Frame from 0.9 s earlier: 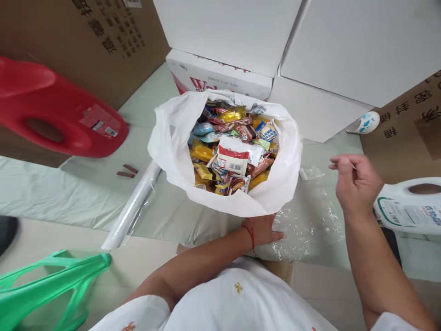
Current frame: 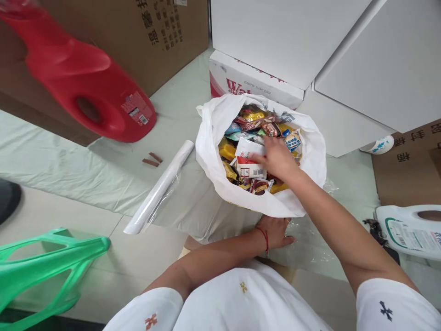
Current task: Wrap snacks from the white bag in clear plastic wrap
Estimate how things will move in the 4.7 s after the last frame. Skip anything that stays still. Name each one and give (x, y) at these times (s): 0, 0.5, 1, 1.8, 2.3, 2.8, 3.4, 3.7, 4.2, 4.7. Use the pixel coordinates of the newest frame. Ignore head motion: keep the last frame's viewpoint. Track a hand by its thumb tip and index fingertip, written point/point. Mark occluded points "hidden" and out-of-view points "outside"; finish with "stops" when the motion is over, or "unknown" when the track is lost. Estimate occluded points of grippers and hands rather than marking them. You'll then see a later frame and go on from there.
white snack packets: (249, 150) (250, 158) (277, 180) (324, 216) (305, 218) (306, 218) (306, 225) stops
green and red snack packet: (261, 155) (261, 155) (261, 155) (261, 155) (261, 155) (261, 155) (256, 153) (364, 191) (314, 214) (320, 221)
left hand: (296, 241)/(289, 217) (296, 238)/(293, 216) (294, 237)/(289, 219) (293, 240)/(289, 206) (292, 239)/(288, 205) (294, 240)/(288, 209) (295, 240)/(285, 216) (294, 240)/(287, 212) (293, 239)/(290, 206) (294, 237)/(290, 204)
right hand: (250, 154)/(263, 139) (259, 166)/(259, 153) unknown

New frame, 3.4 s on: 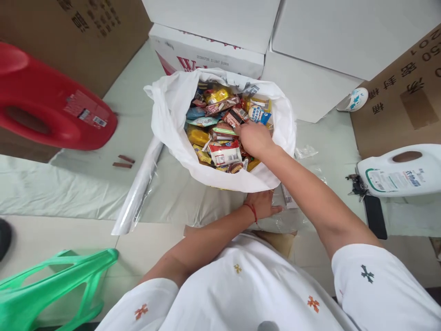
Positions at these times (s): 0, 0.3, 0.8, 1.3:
green and red snack packet: (226, 131) (332, 145) (297, 180) (301, 184)
left hand: (283, 208)/(272, 189) (282, 208)/(273, 185) (282, 207)/(275, 178) (282, 205)/(274, 177)
right hand: (239, 133)/(239, 135) (326, 158)/(325, 150) (299, 191)/(297, 185) (288, 211)/(292, 198)

